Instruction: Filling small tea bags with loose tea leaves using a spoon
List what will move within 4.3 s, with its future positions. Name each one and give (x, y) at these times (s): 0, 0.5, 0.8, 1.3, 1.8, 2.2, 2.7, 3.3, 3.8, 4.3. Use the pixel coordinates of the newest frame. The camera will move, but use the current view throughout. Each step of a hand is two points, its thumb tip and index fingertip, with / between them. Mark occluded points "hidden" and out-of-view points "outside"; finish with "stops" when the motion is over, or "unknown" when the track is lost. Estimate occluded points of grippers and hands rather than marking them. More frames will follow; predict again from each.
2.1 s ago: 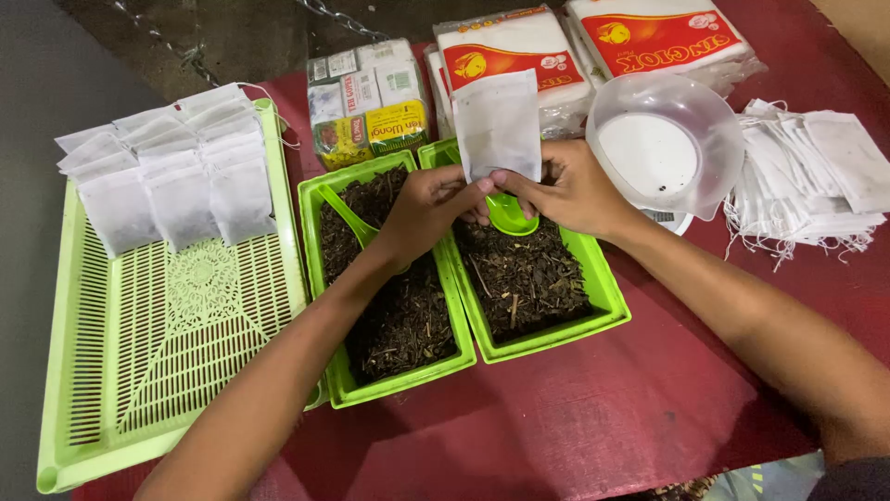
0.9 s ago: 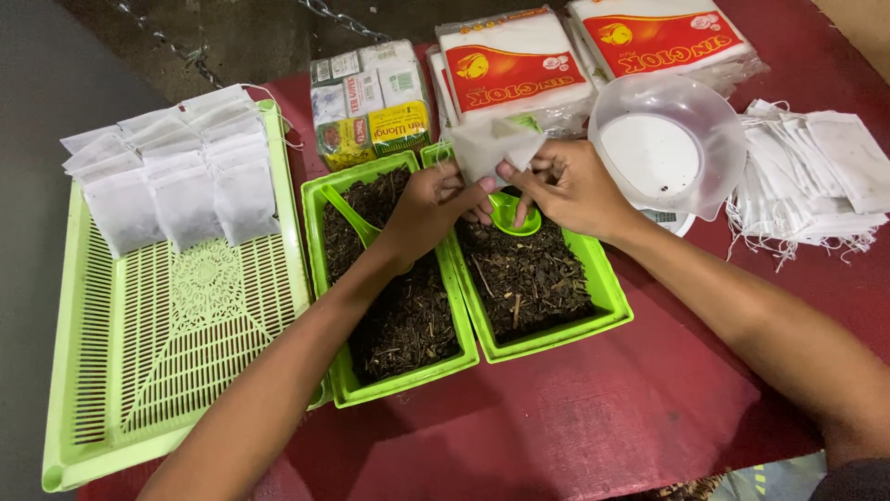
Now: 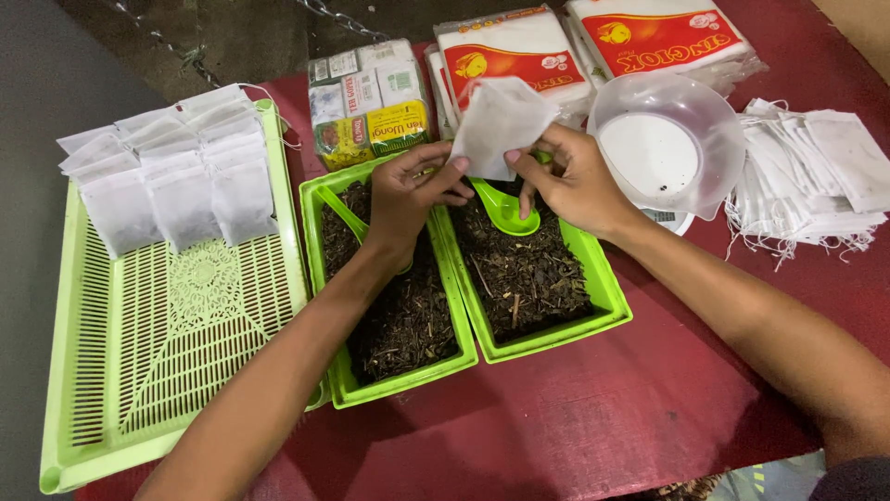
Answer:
white drawstring tea bag: (501, 127) (491, 115) (494, 126) (497, 145) (480, 147) (498, 167) (489, 151) (484, 157) (495, 154) (473, 148)
left hand: (465, 156)/(460, 149) (445, 148)/(441, 143) (469, 165)/(462, 158) (478, 169)/(453, 165) (476, 164)/(468, 154) (483, 177)/(477, 171) (459, 155)/(461, 150) (470, 162)/(462, 151) (475, 166)/(465, 154) (448, 150)/(453, 149)
right hand: (512, 153)/(501, 150) (514, 151)/(504, 148) (518, 150)/(507, 149) (498, 180)/(508, 171) (518, 183)/(502, 155) (517, 190)/(498, 169) (517, 169)/(507, 154) (503, 180)/(516, 152) (493, 191)/(496, 160) (502, 188)/(498, 181)

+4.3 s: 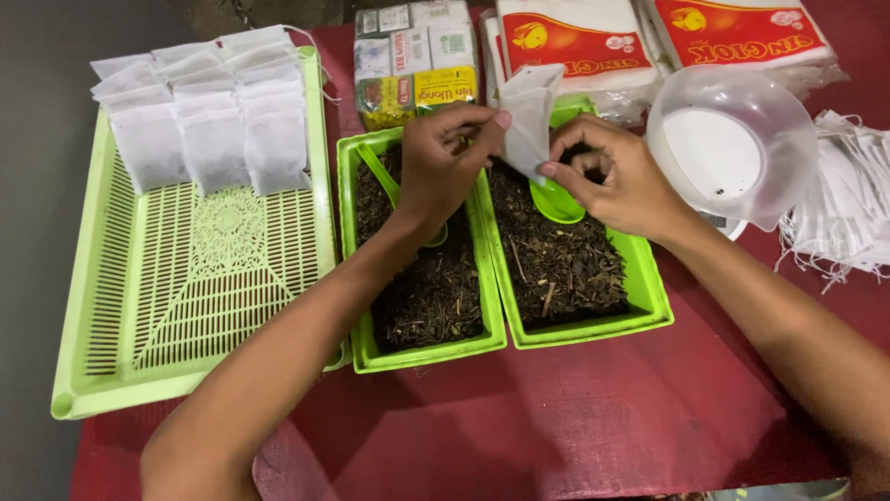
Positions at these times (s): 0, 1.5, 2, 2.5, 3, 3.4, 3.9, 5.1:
white drawstring tea bag: (528, 121) (521, 141) (500, 104) (487, 99) (492, 108) (497, 114) (500, 106) (523, 136)
green plastic soup spoon: (548, 195) (548, 195) (548, 195) (556, 161) (545, 125) (537, 136) (557, 122) (609, 63)
left hand: (504, 120)/(509, 119) (504, 140)/(509, 104) (480, 105)/(483, 95) (464, 88)/(470, 85) (475, 99)/(478, 94) (479, 105)/(481, 97) (480, 103)/(484, 89) (505, 122)/(507, 110)
right hand: (551, 169)/(548, 161) (537, 153)/(534, 143) (527, 173)/(530, 126) (550, 152)/(551, 127) (553, 112)/(560, 108) (543, 118)/(544, 114) (564, 91)/(561, 85) (633, 47)/(651, 46)

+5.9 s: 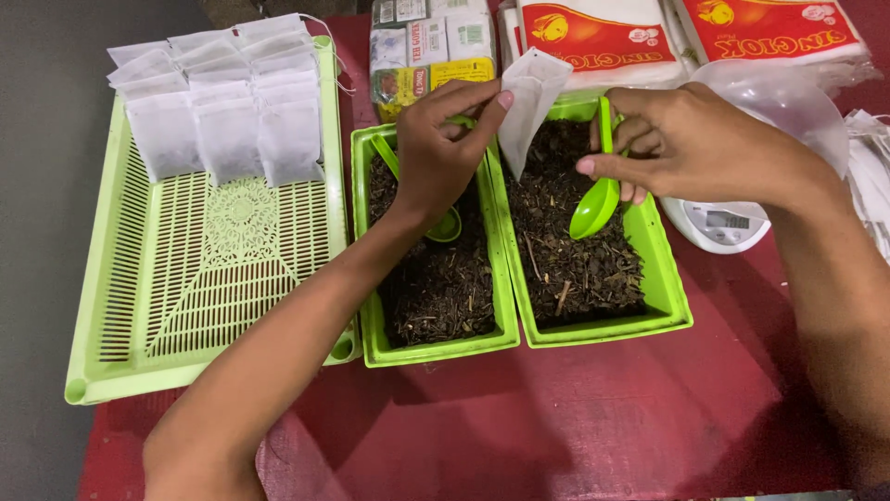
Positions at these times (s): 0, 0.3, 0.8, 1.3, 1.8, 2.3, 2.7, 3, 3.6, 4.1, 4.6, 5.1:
white drawstring tea bag: (527, 106) (531, 108) (530, 110) (531, 114) (543, 128) (540, 139) (519, 124) (525, 116) (519, 116) stops
green plastic soup spoon: (604, 178) (593, 207) (577, 175) (599, 148) (653, 53) (628, 63) (621, 86) (581, 122) (572, 125) (578, 111) (557, 124) (567, 131)
left hand: (506, 102)/(505, 85) (510, 104)/(511, 88) (508, 102)/(509, 91) (508, 104)/(510, 90) (524, 118)/(528, 107) (525, 122)/(525, 103) (509, 109)/(505, 94) (505, 102)/(504, 89) (501, 99)/(503, 79) (496, 95)/(499, 79) stops
right hand: (581, 178)/(631, 154) (575, 206)/(629, 181) (562, 175)/(579, 159) (605, 126)/(611, 116) outside (636, 49)/(665, 37) (632, 65)/(642, 46) (597, 102)/(596, 80) (579, 114)/(592, 110) (583, 106)/(603, 88) (567, 141)/(567, 120) (574, 142)/(579, 120)

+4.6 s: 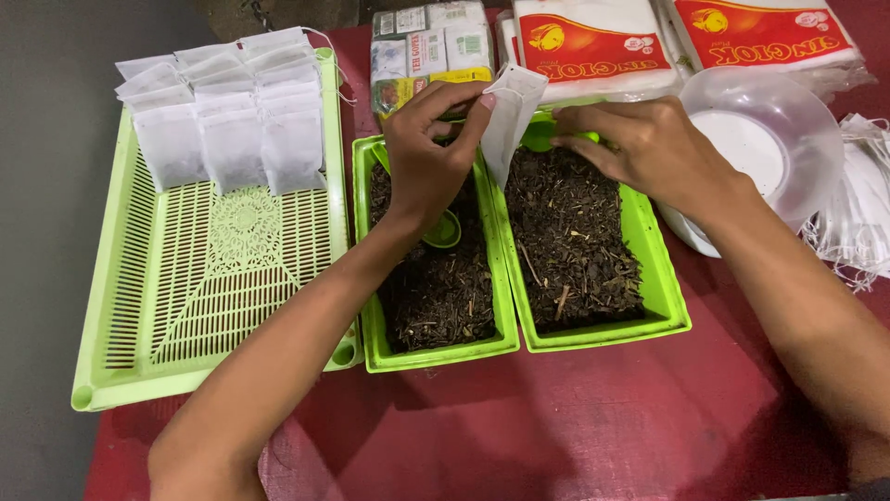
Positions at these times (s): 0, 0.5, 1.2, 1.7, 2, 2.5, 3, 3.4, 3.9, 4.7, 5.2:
white drawstring tea bag: (509, 118) (510, 120) (512, 126) (511, 125) (514, 122) (537, 137) (545, 153) (554, 158) (551, 140) (533, 134) (513, 103)
green plastic soup spoon: (553, 132) (563, 139) (568, 147) (563, 140) (569, 152) (616, 123) (650, 107) (632, 113) (588, 117) (627, 66) (616, 125)
left hand: (489, 99)/(495, 90) (490, 101)/(494, 90) (493, 106)/(498, 95) (494, 107)/(498, 93) (499, 107)/(500, 96) (526, 136)/(527, 122) (538, 152)/(544, 149) (547, 164)/(561, 159) (541, 159)/(552, 149) (513, 116)/(509, 106) (504, 108)/(489, 92)
right hand: (563, 148)/(563, 128) (569, 149)/(574, 128) (576, 152)/(583, 135) (569, 137)/(580, 129) (575, 142)/(583, 135) (631, 98)/(636, 91) (663, 58)/(676, 59) (618, 86)/(651, 88) (576, 128)/(577, 112) (645, 45)/(654, 24) (621, 101)/(616, 76)

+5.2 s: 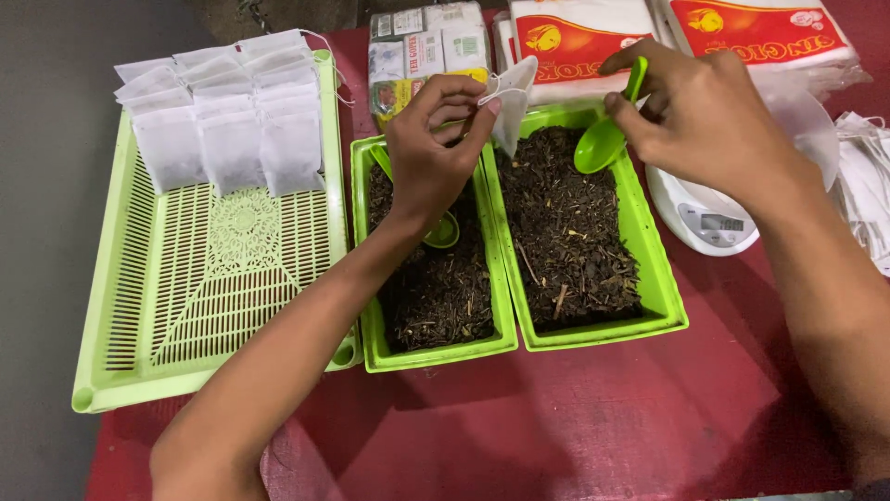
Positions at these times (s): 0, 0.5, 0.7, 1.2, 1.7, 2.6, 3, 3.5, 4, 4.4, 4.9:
white drawstring tea bag: (509, 104) (506, 114) (507, 116) (507, 118) (512, 119) (533, 155) (517, 115) (519, 125) stops
green plastic soup spoon: (612, 125) (563, 130) (555, 135) (559, 132) (568, 153) (616, 66) (600, 117) (584, 148) (569, 153) (564, 157) (571, 153)
left hand: (500, 109)/(485, 93) (484, 102)/(483, 84) (488, 101)/(487, 82) (489, 98)/(492, 92) (495, 112)/(494, 90) (527, 128)/(521, 108) (497, 101)/(493, 75) (503, 110)/(507, 81) (503, 109)/(511, 86) stops
right hand: (616, 102)/(612, 77) (576, 116)/(574, 107) (565, 122)/(568, 114) (562, 113)/(572, 120) (569, 131)/(573, 140) (628, 56)/(642, 57) (622, 104)/(605, 92) (598, 126)/(589, 120) (577, 133)/(572, 134) (563, 141)/(558, 139) (567, 132)/(564, 131)

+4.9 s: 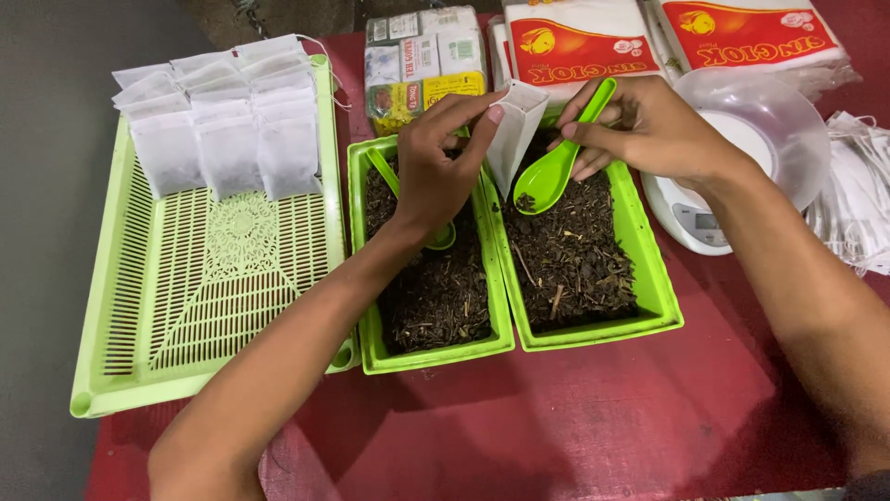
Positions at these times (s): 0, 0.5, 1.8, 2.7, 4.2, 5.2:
white drawstring tea bag: (515, 131) (518, 133) (540, 164) (534, 168) (519, 144) (517, 158)
green plastic soup spoon: (565, 154) (570, 150) (634, 84) (600, 117) (588, 106) (571, 101)
left hand: (496, 112)/(505, 89) (502, 117)/(507, 95) (540, 151)/(543, 135) (541, 157)/(545, 146) (536, 138)/(530, 133) (525, 132)/(521, 125)
right hand: (560, 133)/(557, 132) (569, 131)/(562, 124) (651, 39)/(659, 37) (598, 102)/(614, 79) (572, 112)/(595, 92) (575, 95)/(568, 97)

